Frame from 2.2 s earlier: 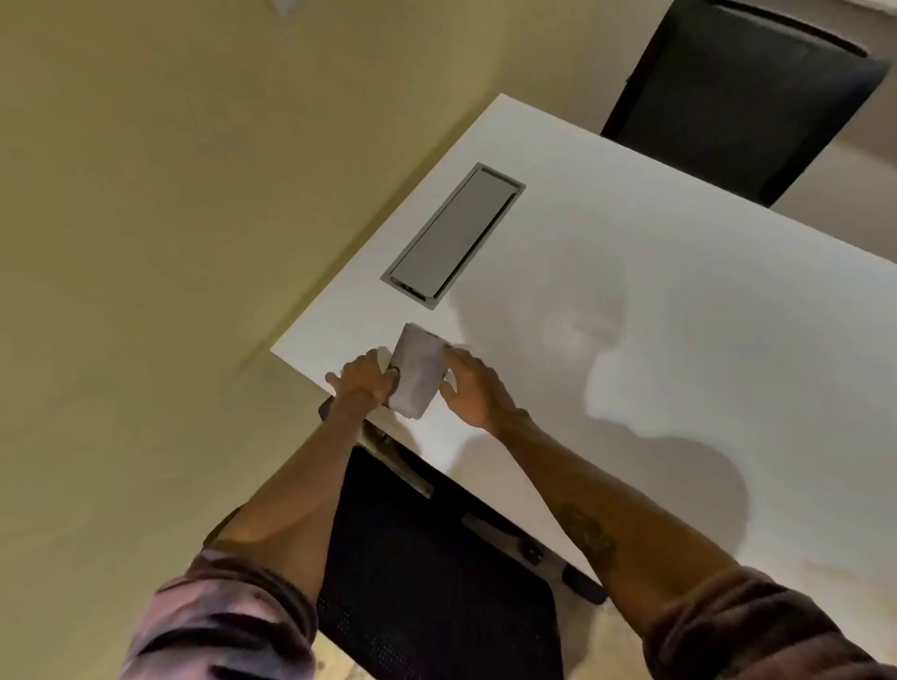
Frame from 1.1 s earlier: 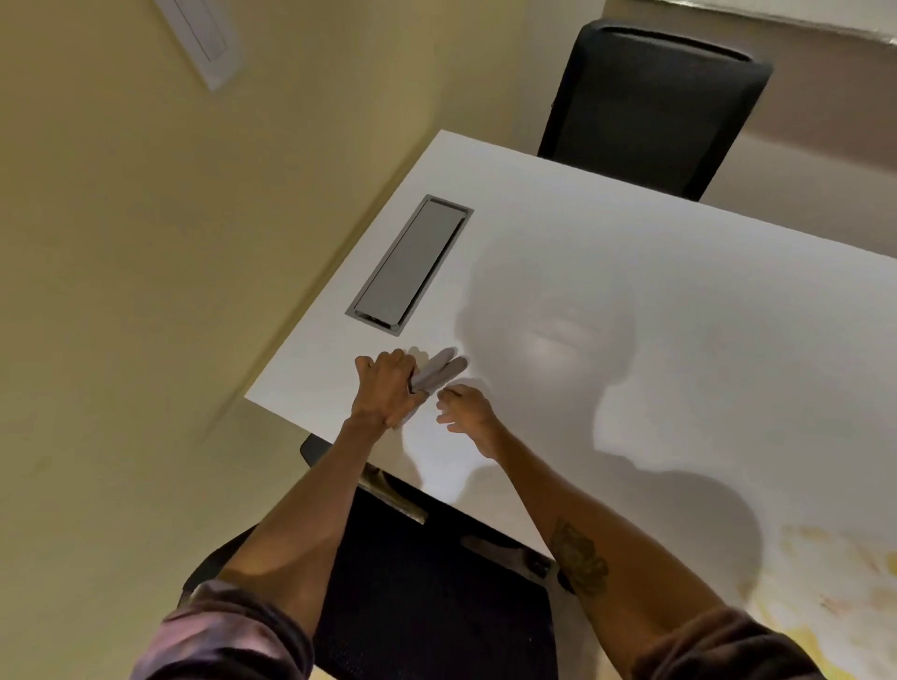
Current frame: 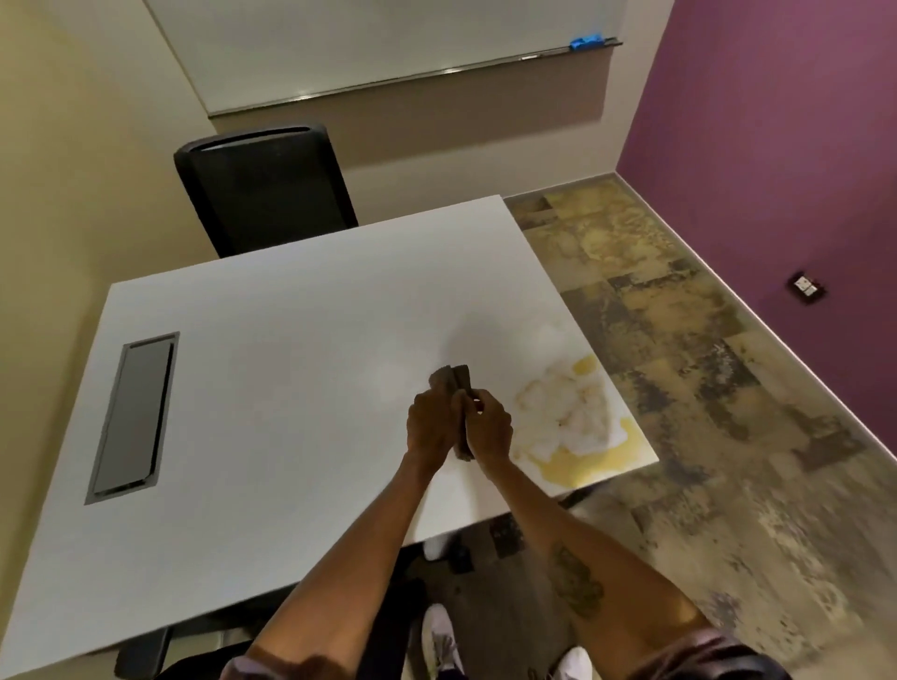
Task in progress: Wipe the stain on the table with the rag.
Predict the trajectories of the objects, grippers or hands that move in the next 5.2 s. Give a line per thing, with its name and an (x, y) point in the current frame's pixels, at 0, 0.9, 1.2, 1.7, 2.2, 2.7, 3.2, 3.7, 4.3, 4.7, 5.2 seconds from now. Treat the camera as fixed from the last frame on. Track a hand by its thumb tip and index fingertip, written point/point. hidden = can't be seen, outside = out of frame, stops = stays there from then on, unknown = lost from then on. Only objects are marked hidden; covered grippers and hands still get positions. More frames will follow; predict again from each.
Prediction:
folded gray rag: (455, 407) (531, 422) (552, 427) (649, 422) (637, 432) (636, 438) (636, 440) (636, 439) (614, 398) (591, 354) (576, 339)
left hand: (456, 390)/(450, 383) (527, 408)/(524, 401) (538, 418)/(542, 405) (557, 420)/(556, 416) (486, 420)/(469, 400) stops
right hand: (468, 394)/(465, 395) (547, 409)/(539, 405) (540, 431)/(551, 413) (643, 426)/(648, 430) (624, 437)/(635, 431) (614, 430)/(634, 427) (613, 431)/(638, 410) (618, 429)/(638, 412) (600, 384)/(614, 370) (577, 343)/(583, 328) (561, 333)/(556, 317)

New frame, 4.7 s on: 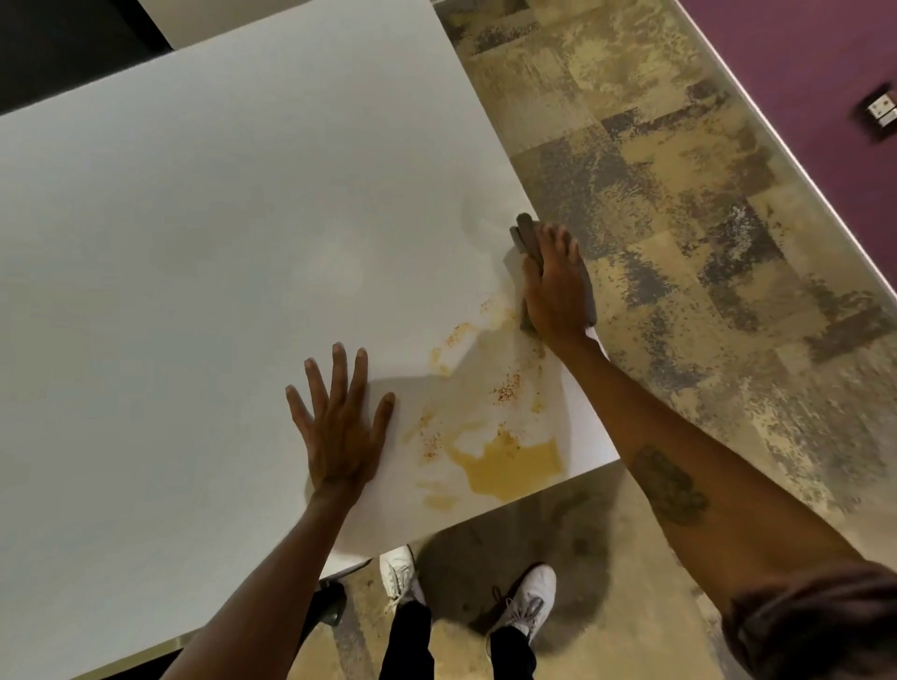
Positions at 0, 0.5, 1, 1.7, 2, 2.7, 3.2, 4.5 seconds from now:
folded gray rag: (554, 273) (530, 246) (537, 317) (548, 437) (537, 424) (506, 281) (490, 263) (483, 462)
left hand: (388, 398)/(356, 354) (387, 396)/(355, 355) (380, 394)/(351, 356) (376, 419)/(354, 371) (380, 419)/(353, 368) (382, 414)/(356, 369) (381, 415)/(354, 371) (358, 447)/(338, 392)
right hand: (530, 256)/(543, 226) (503, 238)/(497, 208) (509, 321)/(495, 291) (526, 431)/(521, 397) (514, 403)/(542, 372) (483, 263)/(499, 236) (459, 258)/(453, 227) (459, 442)/(488, 410)

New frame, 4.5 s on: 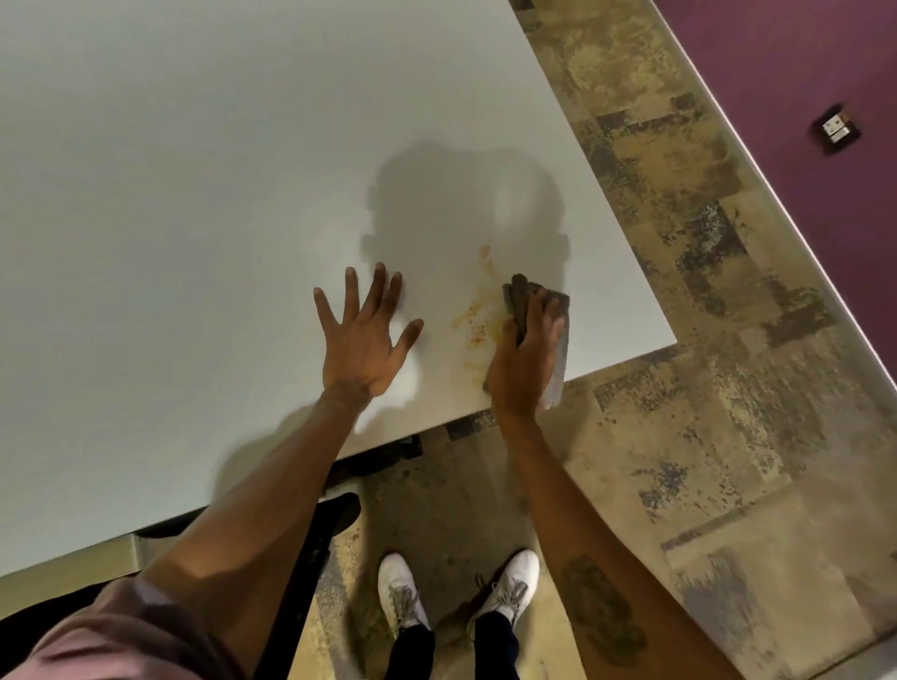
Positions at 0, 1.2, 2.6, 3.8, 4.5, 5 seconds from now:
folded gray rag: (533, 341) (487, 179) (475, 331) (428, 214) (430, 364) (441, 422)
left hand: (415, 320)/(392, 275) (410, 315)/(389, 271) (352, 318)/(329, 286) (347, 315)/(326, 281) (345, 319)/(332, 288) (352, 325)/(340, 294)
right hand: (512, 320)/(540, 293) (460, 170)/(451, 150) (445, 313)/(467, 291) (399, 212)/(392, 186) (406, 379)/(387, 346) (422, 448)/(403, 414)

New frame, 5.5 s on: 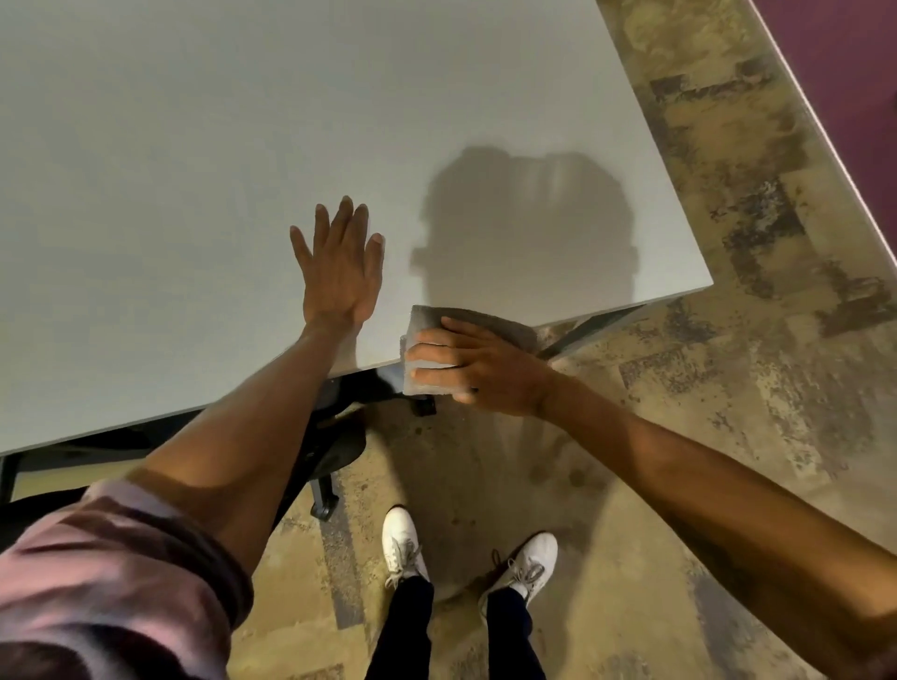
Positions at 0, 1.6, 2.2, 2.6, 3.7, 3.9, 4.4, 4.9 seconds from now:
folded gray rag: (462, 348) (701, 301) (749, 326) (736, 238) (679, 155) (691, 178) (729, 265) (749, 348)
left hand: (371, 235)/(358, 215) (520, 235)/(479, 209) (514, 237)/(479, 215) (517, 233)/(477, 205) (506, 237)/(472, 208) (500, 241)/(472, 210) (514, 232)/(476, 206) (506, 238)/(476, 211)
right hand: (449, 374)/(416, 367) (667, 325)/(643, 311) (756, 311)/(753, 277) (750, 223)/(738, 197) (680, 135)/(653, 111) (690, 161)/(663, 134) (727, 249)/(698, 214) (760, 338)/(728, 297)

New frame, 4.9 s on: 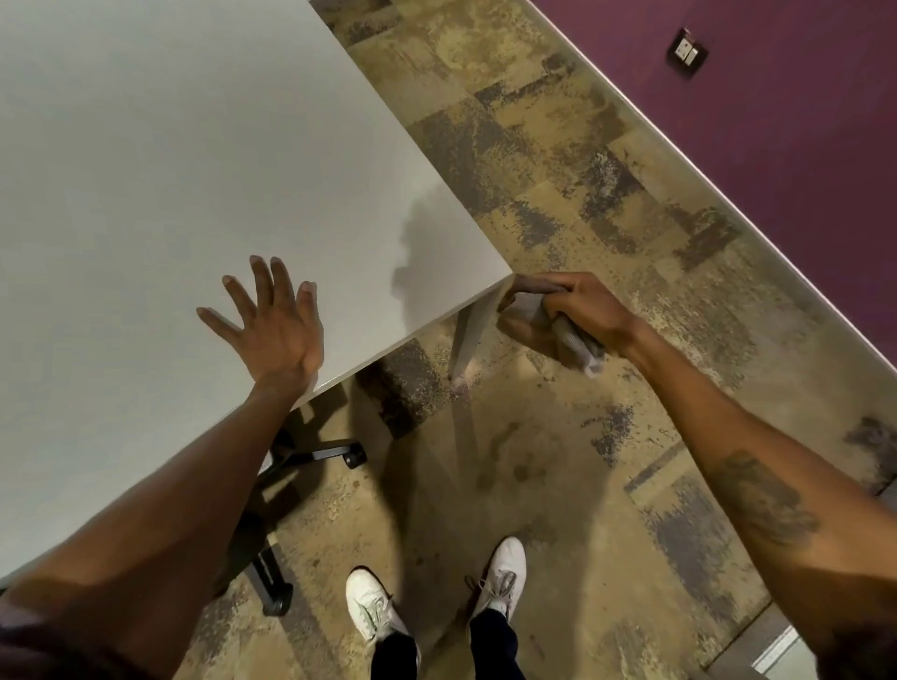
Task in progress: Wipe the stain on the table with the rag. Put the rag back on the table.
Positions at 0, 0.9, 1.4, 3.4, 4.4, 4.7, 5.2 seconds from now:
folded gray rag: (547, 321) (435, 269) (299, 340) (419, 223) (182, 362) (160, 402) (32, 444)
left hand: (303, 288)/(274, 269) (107, 382)/(98, 352) (108, 381)/(98, 353) (103, 381)/(99, 357) (100, 381)/(98, 355) (99, 382)/(100, 354) outside/(23, 369)
right hand: (552, 309)/(513, 282) (441, 262)/(424, 262) (303, 329)/(275, 319) (423, 215)/(414, 199) (187, 361)/(143, 353) (168, 405)/(143, 405) (16, 426)/outside

